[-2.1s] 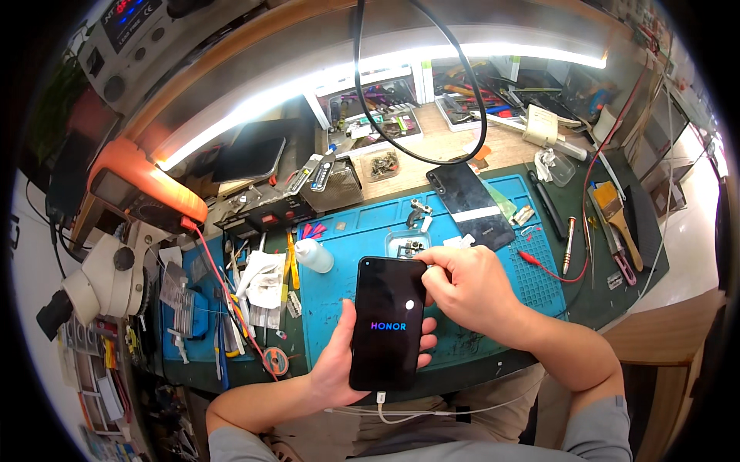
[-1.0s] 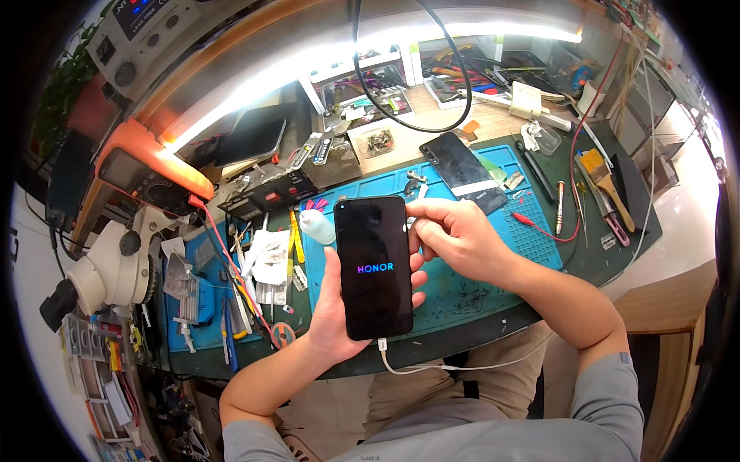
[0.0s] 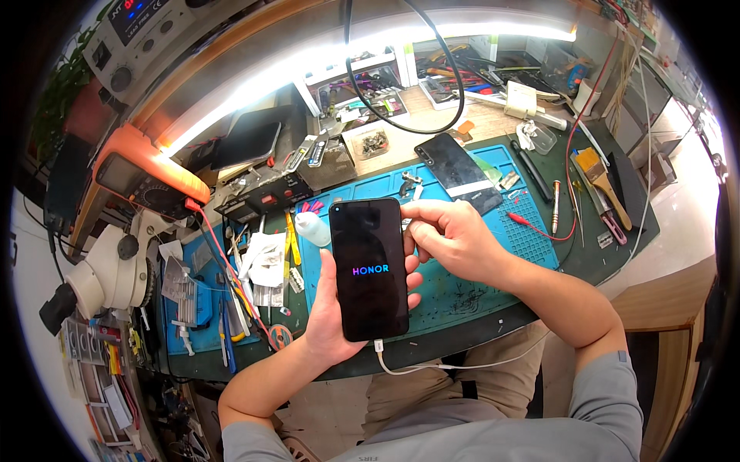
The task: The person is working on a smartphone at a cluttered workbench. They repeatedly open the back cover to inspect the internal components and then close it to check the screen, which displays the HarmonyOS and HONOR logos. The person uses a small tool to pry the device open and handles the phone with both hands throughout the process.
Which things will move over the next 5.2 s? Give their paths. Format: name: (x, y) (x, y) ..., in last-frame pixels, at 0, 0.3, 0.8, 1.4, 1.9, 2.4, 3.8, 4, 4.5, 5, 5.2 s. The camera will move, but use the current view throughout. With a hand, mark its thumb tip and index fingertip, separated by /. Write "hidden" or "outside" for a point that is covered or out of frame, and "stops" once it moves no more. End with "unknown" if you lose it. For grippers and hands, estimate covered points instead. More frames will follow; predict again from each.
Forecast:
black HONOR smartphone: (370, 269) (370, 270) (370, 269) (369, 269) (372, 277) (375, 283) (368, 276) stops
left hand: (315, 248)/(394, 243) (316, 248)/(395, 242) (317, 248)/(394, 242) (316, 248)/(394, 241) (307, 263)/(407, 254) (303, 270)/(410, 261) (308, 256)/(399, 251) (312, 253)/(402, 249) unknown
right hand: (415, 225)/(387, 219) (417, 226)/(386, 222) (418, 226)/(388, 219) (419, 226)/(389, 221) (422, 232)/(394, 232) (420, 233)/(396, 232) (416, 234)/(389, 230) (420, 233)/(393, 232) (420, 232)/(406, 241) (422, 230)/(387, 200) (421, 230)/(387, 201)

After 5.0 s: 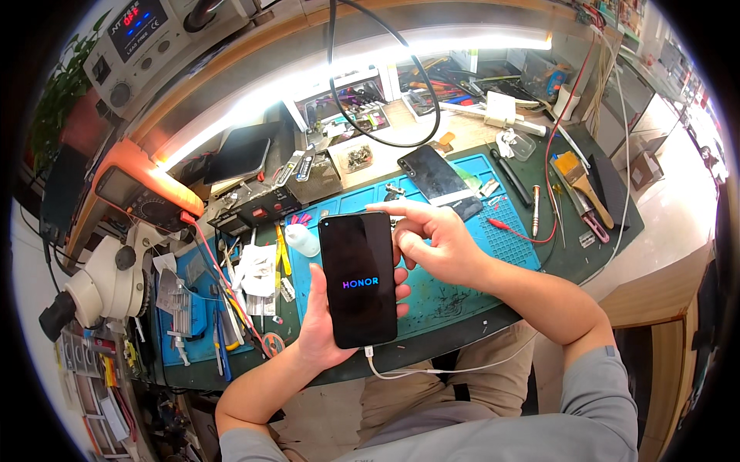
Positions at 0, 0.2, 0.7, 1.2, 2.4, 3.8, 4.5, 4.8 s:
black HONOR smartphone: (358, 281) (359, 280) (361, 280) (360, 281) (369, 294) (390, 285) (379, 289) (381, 286)
right hand: (404, 238)/(371, 211) (403, 238)/(371, 212) (401, 238)/(370, 215) (401, 238)/(370, 217) (382, 233)/(373, 233) (388, 259)/(376, 250) (380, 268)/(371, 257) (384, 259)/(379, 260)

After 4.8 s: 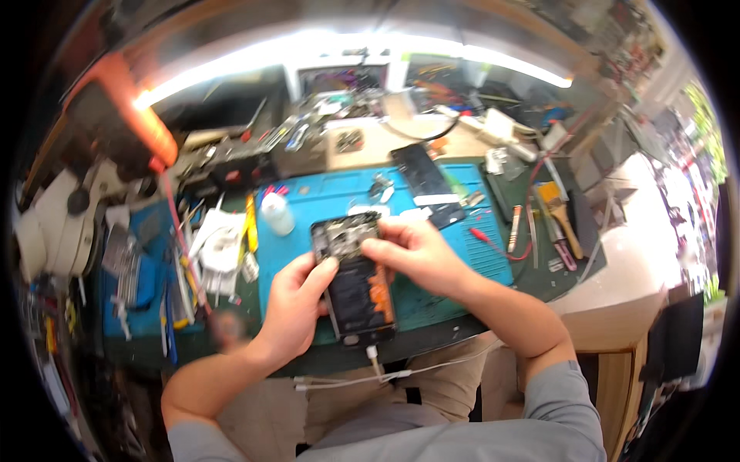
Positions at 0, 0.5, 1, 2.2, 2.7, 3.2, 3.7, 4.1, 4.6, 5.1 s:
black HONOR smartphone: (355, 277) (349, 270) (326, 263) (291, 247) (312, 247) (335, 263) (336, 262) (338, 262) (331, 264) (334, 268)
white charging cable: (400, 374) (420, 381) (390, 393) (424, 386) outside (533, 390) (590, 261) stops
left hand: (331, 260)/(345, 252) (373, 329)/(331, 236) (313, 278)/(353, 237) (227, 233)/(319, 205) (255, 222)/(339, 209) (283, 236)/(359, 231) unknown
right hand: (364, 249)/(356, 250) (357, 251)/(350, 205) (373, 211)/(361, 201) (310, 339)/(301, 341) (394, 401)/(387, 396) (498, 331)/(497, 328) (525, 339)/(528, 335) (504, 297)/(508, 287) (361, 194)/(367, 198) (366, 201)/(368, 212)

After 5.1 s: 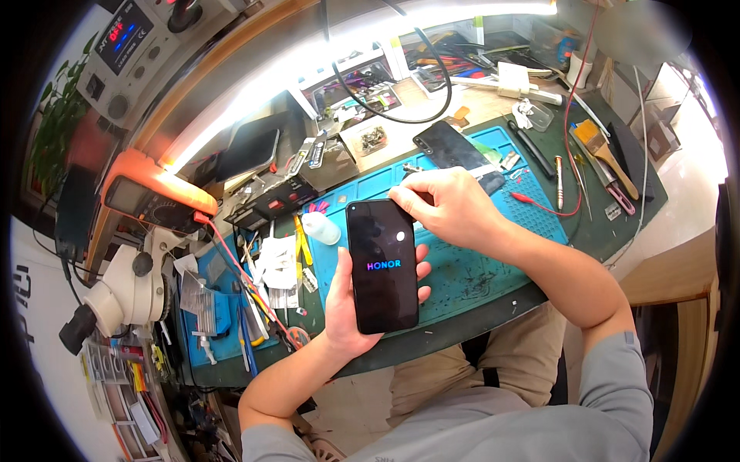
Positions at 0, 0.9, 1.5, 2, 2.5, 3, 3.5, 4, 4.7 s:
black HONOR smartphone: (383, 266) (380, 266) (362, 276) (377, 259) (379, 270) stops
left hand: (337, 248)/(403, 235) (327, 248)/(399, 233) (323, 259)/(385, 231) (387, 270)/(354, 233) (355, 263)/(355, 233) (356, 266)/(354, 234) (360, 271)/(359, 240) (361, 274)/(355, 234) (355, 262)/(354, 235)
right hand: (397, 196)/(405, 205) (391, 202)/(389, 199) (387, 202)/(392, 209) (381, 239)/(372, 225) (382, 248)/(370, 238) (381, 249)/(371, 242) (382, 238)/(372, 234) (382, 238)/(374, 237) (385, 242)/(368, 229)

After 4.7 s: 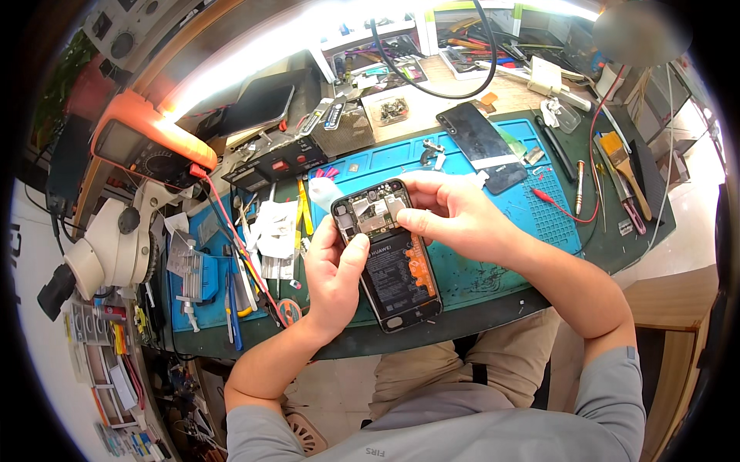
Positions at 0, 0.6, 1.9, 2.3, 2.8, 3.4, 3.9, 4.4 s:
black HONOR smartphone: (387, 254) (388, 255) (383, 227) (377, 238) stops
left hand: (363, 238)/(364, 208) (364, 239)/(365, 210) (405, 266)/(380, 194) (348, 269)/(404, 206) (315, 225)/(401, 207) (317, 220)/(403, 204) (321, 216)/(400, 203) unknown
right hand: (400, 219)/(381, 203) (400, 225)/(379, 197) (404, 200)/(404, 195) (415, 167)/(406, 163) (414, 168)/(408, 164) (418, 167)/(409, 161) (417, 173)/(402, 163) (417, 172)/(401, 165)

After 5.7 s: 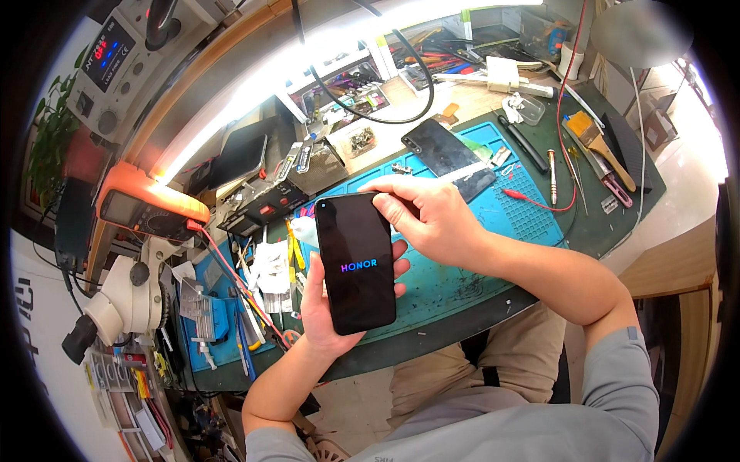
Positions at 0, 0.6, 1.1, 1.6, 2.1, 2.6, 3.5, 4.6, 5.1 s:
black HONOR smartphone: (356, 263) (355, 263) (354, 262) (353, 262) (353, 263) (351, 258) (343, 254) (352, 260) (349, 259)
right hand: (380, 202)/(367, 197) (378, 202)/(367, 198) (478, 148)/(486, 142) (476, 158)/(489, 154) (475, 117)/(483, 123) (602, 215)/(598, 206) (535, 239)/(532, 239) (497, 206)/(502, 201) (492, 211)/(489, 203)

